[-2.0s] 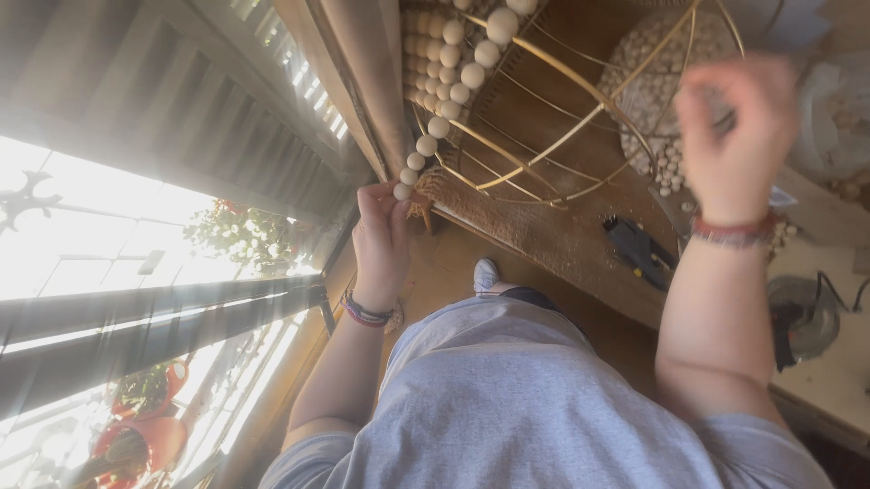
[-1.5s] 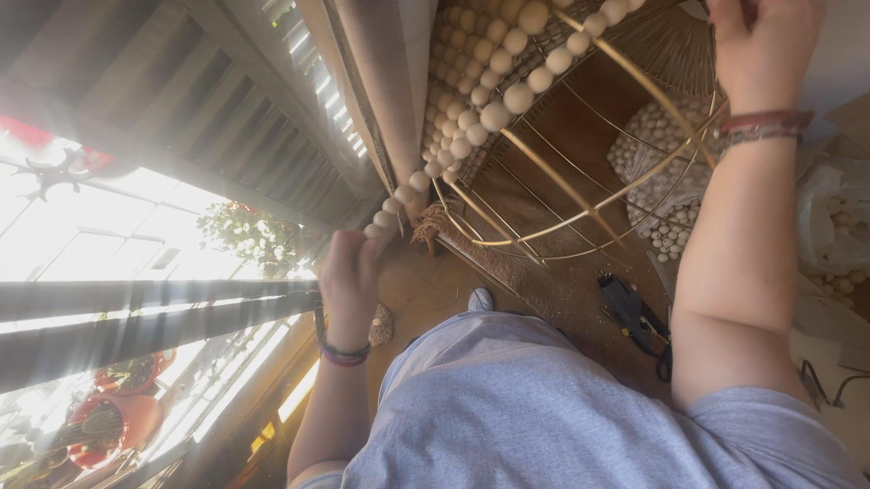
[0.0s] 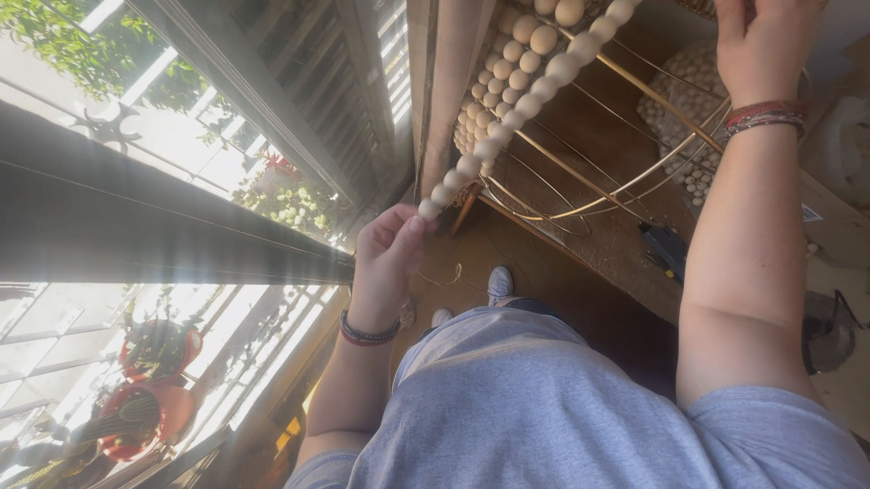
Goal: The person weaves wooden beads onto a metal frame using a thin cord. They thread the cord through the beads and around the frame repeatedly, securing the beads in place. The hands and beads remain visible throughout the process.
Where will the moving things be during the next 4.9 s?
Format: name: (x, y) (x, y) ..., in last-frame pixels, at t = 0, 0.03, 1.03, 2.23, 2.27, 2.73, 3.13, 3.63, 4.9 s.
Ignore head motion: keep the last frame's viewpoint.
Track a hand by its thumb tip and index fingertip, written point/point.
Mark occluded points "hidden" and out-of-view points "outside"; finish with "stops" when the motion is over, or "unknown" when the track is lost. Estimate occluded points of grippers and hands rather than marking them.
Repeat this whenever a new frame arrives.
gold wire lampshade frame with wooden beads: (599, 91) (598, 92) (615, 60) (625, 90) (624, 90) (606, 76) (598, 88) (594, 95) (610, 104)
strand of wooden beads: (530, 105) (529, 98) (593, 56) (618, 86) (619, 86) (598, 96) (595, 94) (584, 114) (615, 154)
thin tan cord: (442, 280) (438, 274) hidden hidden hidden (457, 212) (497, 231) (455, 207) hidden
left hand: (420, 218)/(429, 222) (423, 214)/(432, 202) (469, 202)/(473, 223) (526, 194)/(532, 183) (527, 194)/(533, 178) (525, 192)/(527, 197) (522, 192)/(532, 195) (526, 187)/(529, 196) (525, 182)/(522, 183)

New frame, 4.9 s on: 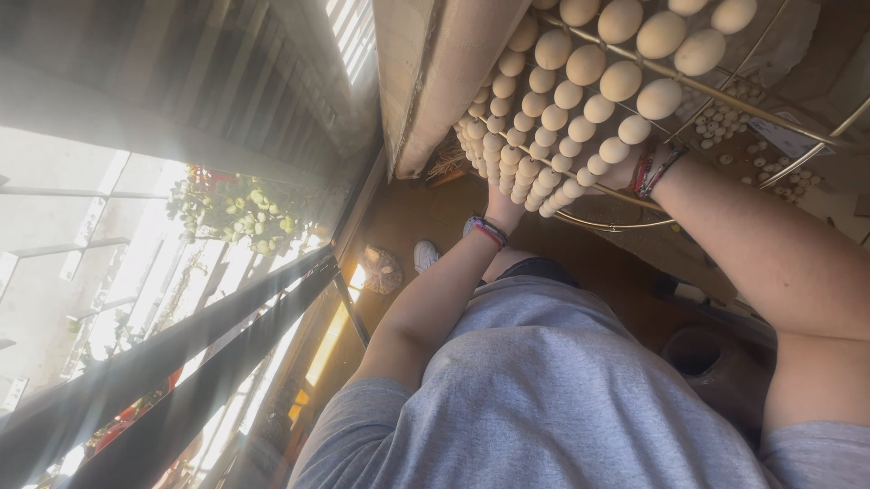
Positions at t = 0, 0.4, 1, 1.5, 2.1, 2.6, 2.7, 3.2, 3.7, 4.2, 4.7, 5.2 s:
gold wire lampshade frame with wooden beads: (646, 88) (660, 70) (698, 56) (685, 45) (675, 43) (675, 50) stops
strand of wooden beads: (633, 129) (638, 102) (656, 81) (640, 73) (637, 67) (653, 55) (655, 51) (650, 53) stops
thin tan cord: hidden hidden (605, 111) (579, 156) (614, 170) (512, 192) (595, 232) (549, 206) (617, 181) (570, 217) (606, 225) (568, 198)
left hand: (515, 150)/(511, 150) (558, 168)/(573, 155) (601, 134)/(603, 128) (593, 182)/(597, 173) (604, 227)/(598, 221) (461, 229)/(466, 227) (476, 196)/(473, 200) (508, 248)/(500, 253) (613, 169)/(645, 198) (517, 255)/(515, 249) (505, 266)/(511, 243) (561, 140)/(619, 169)
right hand: (590, 86)/(545, 124) (617, 77)/(610, 62) (649, 97)/(632, 44) (599, 148)/(587, 134) (609, 123)/(608, 119) (615, 113)/(619, 106) (615, 114)/(618, 104) (610, 113)/(616, 109) stops

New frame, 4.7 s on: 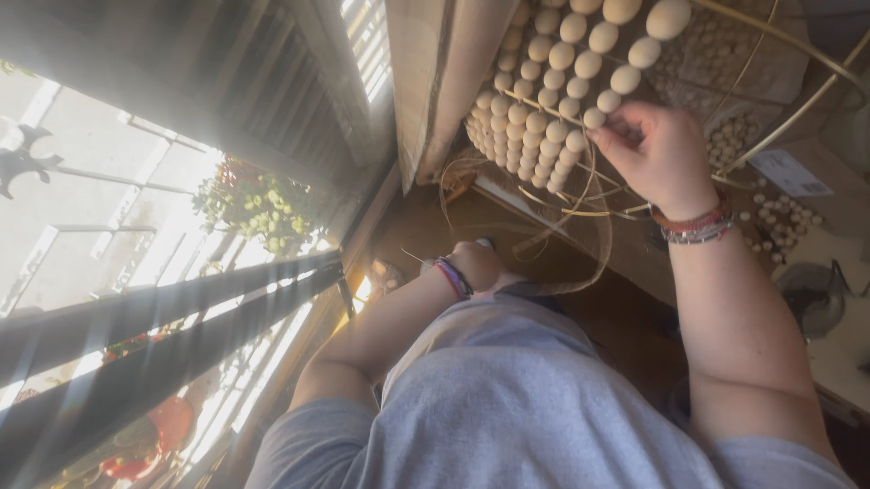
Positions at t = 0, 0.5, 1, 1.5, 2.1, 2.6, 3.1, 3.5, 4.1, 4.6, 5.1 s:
gold wire lampshade frame with wooden beads: (647, 82) (649, 82) (647, 82) (648, 82) (642, 80) (637, 75) (686, 37) (723, 3) outside outside (675, 32)
strand of wooden beads: (625, 80) (627, 83) (623, 86) (624, 85) (624, 85) (629, 79) (669, 20) outside outside outside (650, 27)
thin tan cord: (598, 244) (549, 204) (592, 185) (586, 173) (584, 175) (490, 209) (620, 158) (579, 161) outside outside outside
left hand: (499, 276)/(507, 256) (544, 151)/(596, 181) (566, 194)/(604, 183) (566, 221)/(578, 182) (575, 220)/(578, 188) (600, 195)/(606, 185) (620, 23)/(631, 25) outside outside outside outside
right hand: (590, 135)/(598, 134) (592, 133)/(598, 134) (594, 138)/(597, 136) (588, 135)/(596, 135) (586, 134)/(591, 133) (591, 137)/(591, 149) (659, 10)/(666, 24) outside (721, 43)/(718, 42) (666, 5)/(702, 61) outside

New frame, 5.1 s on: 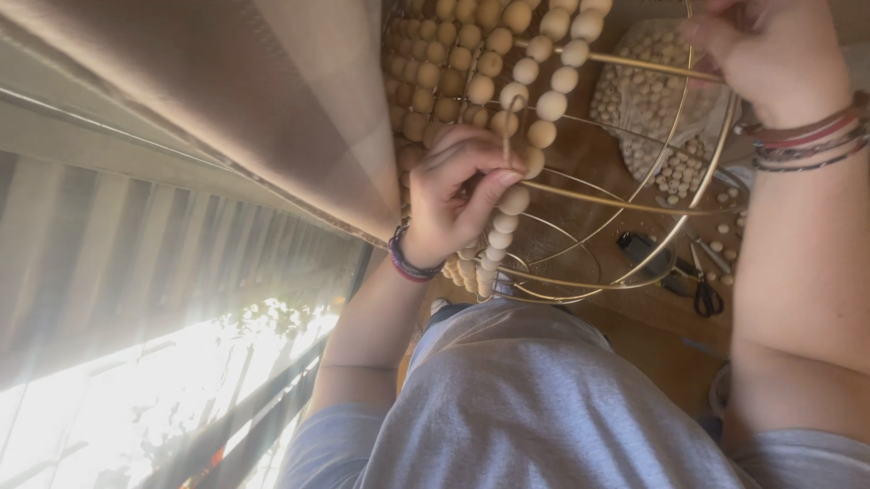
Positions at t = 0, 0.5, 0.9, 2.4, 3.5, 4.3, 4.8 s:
gold wire lampshade frame with wooden beads: (564, 136) (616, 104) (641, 84) (576, 163) (593, 165) (584, 178) (585, 180)
strand of wooden beads: (541, 134) (602, 118) (582, 149) (525, 219) (573, 216) (548, 227) (551, 235)
thin tan cord: (508, 129) (551, 213) (533, 229) (503, 302) (503, 294) (489, 291) (471, 307)
left hand: (515, 168)/(519, 164) (563, 238)/(563, 233) (544, 250)/(547, 248) (493, 290)/(495, 287) (500, 330)/(512, 329) (464, 313)/(500, 320) (440, 297)/(447, 304)
right hand: (696, 22)/(715, 20) (802, 44)/(842, 39) (756, 96)/(793, 85) (612, 264)/(625, 274) (525, 276)/(529, 281) (493, 251)/(518, 254) (508, 239)/(524, 238)

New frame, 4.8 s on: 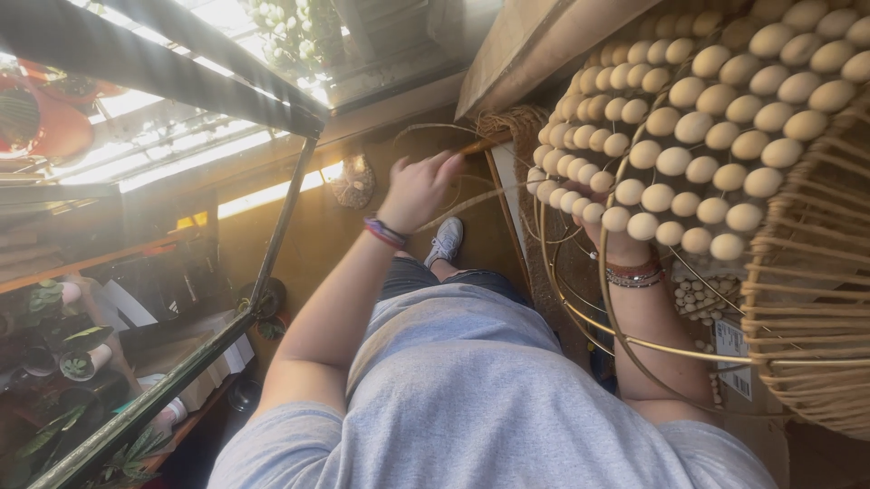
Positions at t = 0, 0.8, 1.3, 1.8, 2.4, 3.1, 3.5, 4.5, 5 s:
gold wire lampshade frame with wooden beads: (714, 204) (718, 200) (726, 200) (758, 205) (783, 190) (813, 211) (826, 199) (750, 186) (770, 205)
strand of wooden beads: (617, 219) (614, 213) (602, 204) (610, 195) (603, 187) (629, 214) (632, 224) (647, 217) (691, 231)
thin tan cord: (469, 204) (504, 247) (518, 265) (516, 270) (464, 184) (581, 295) (629, 304) (617, 259) (656, 271)
left hand: (461, 165)/(451, 181) (509, 155)/(496, 149) (507, 178)/(489, 195) (522, 191)/(510, 208) (430, 187)/(427, 185) (657, 204)/(654, 205) (651, 222)/(647, 211) (603, 296)/(598, 292) (614, 279)/(615, 281)
right hand: (579, 182)/(594, 196) (600, 196)/(599, 195) (598, 195)/(609, 188) (611, 200)/(640, 167) (663, 196)/(672, 187) (666, 195)/(643, 197) (672, 232)/(694, 210) (642, 231)/(639, 278) (686, 238)/(656, 276)

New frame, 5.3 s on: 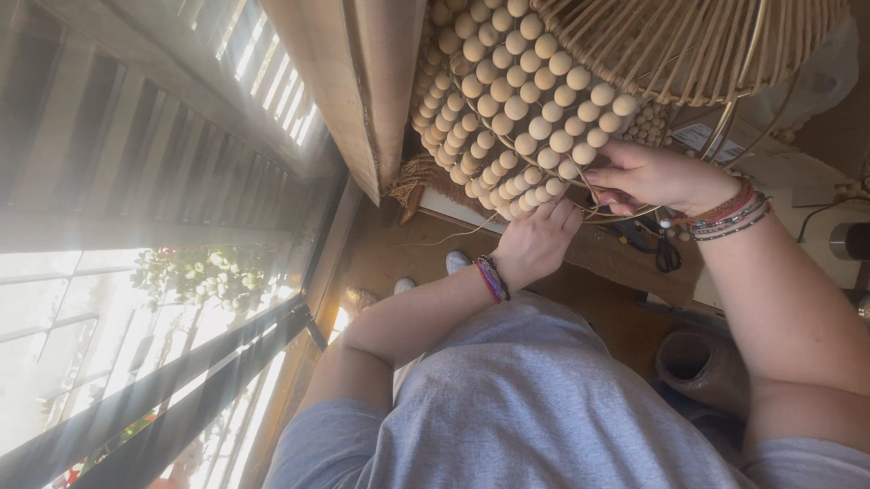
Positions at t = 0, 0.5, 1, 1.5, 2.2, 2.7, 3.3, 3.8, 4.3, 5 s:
gold wire lampshade frame with wooden beads: (598, 95) (607, 92) (595, 98) (598, 108) (597, 129) (599, 135) (596, 136) (605, 115) (604, 103) (603, 114)
strand of wooden beads: (571, 167) (576, 163) (570, 150) (571, 158) (572, 181) (570, 183) (570, 185) (570, 183) (583, 172) (581, 174)
thin tan cord: (591, 201) (561, 226) (513, 234) (524, 273) (552, 259) (553, 252) (563, 235) (575, 257) (582, 227) (571, 241)
left hand: (559, 227)/(573, 216) (544, 267)/(559, 278) (449, 216)/(463, 228) (549, 244)/(548, 236) (523, 228)/(555, 255) (523, 240)/(545, 239) (547, 200)/(532, 178) (548, 185)/(537, 187) (573, 199)/(549, 195) (551, 186)/(533, 186)
right hand: (587, 176)/(568, 165) (587, 171)/(577, 174) (580, 157)/(573, 165) (579, 165)/(575, 174) (582, 183)/(577, 193) (579, 185)/(580, 199) (580, 188)/(583, 208) (569, 188)/(556, 163) (573, 182)/(550, 151) (571, 182)/(565, 168)

